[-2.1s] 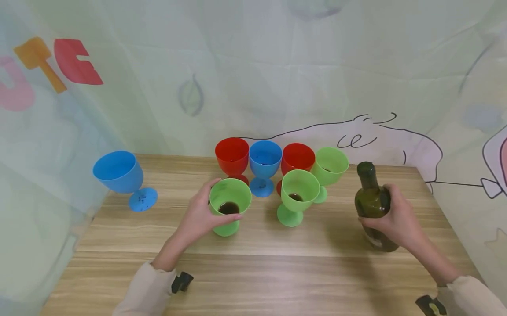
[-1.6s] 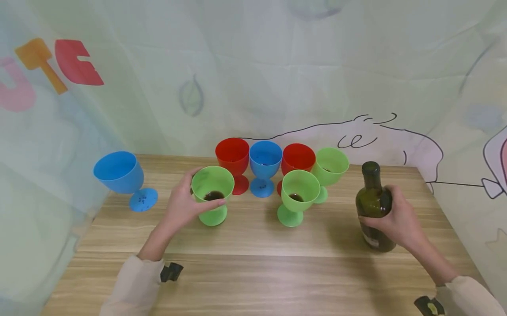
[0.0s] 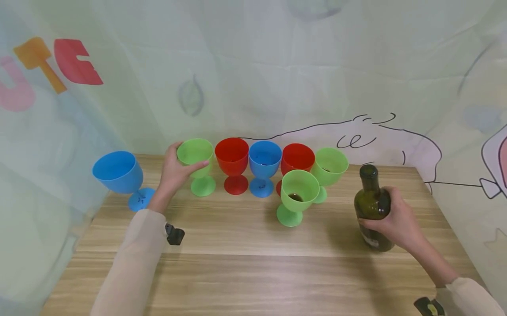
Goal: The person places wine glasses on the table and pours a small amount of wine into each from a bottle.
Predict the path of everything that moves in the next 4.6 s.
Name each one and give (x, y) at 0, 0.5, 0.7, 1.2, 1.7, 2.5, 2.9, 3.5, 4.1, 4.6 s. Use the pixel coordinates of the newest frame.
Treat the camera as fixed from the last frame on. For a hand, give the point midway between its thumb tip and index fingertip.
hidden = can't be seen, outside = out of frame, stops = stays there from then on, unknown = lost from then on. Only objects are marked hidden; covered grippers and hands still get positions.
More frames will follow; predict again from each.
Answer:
left hand: (186, 151) (187, 147) (187, 147) (184, 149) (178, 153) (155, 151) (136, 155) (109, 161) (103, 166) (105, 167)

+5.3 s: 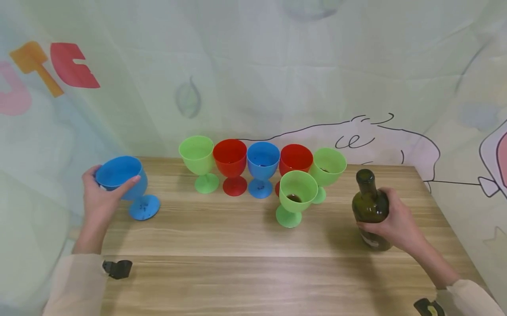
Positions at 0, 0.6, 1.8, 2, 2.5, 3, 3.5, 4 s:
blue plastic wine glass: (127, 185) (156, 188) (221, 196) (228, 197) (241, 198) (252, 200) (261, 204) hidden
left hand: (109, 170) (143, 172) (213, 184) (221, 185) (234, 187) (245, 191) (254, 196) unknown
right hand: (356, 207) (356, 207) (355, 207) (354, 208) (347, 210) (342, 208) (336, 202) (330, 201)

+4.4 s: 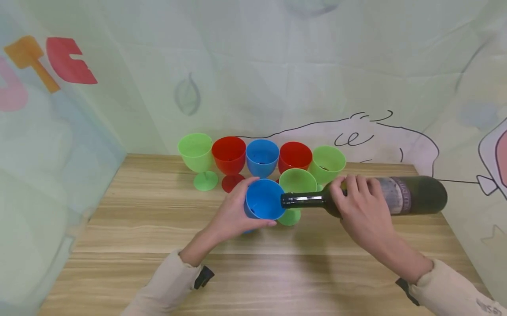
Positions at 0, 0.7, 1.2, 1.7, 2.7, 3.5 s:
dark green wine bottle: (373, 197) (377, 191) (377, 190) (377, 188) (378, 187) hidden

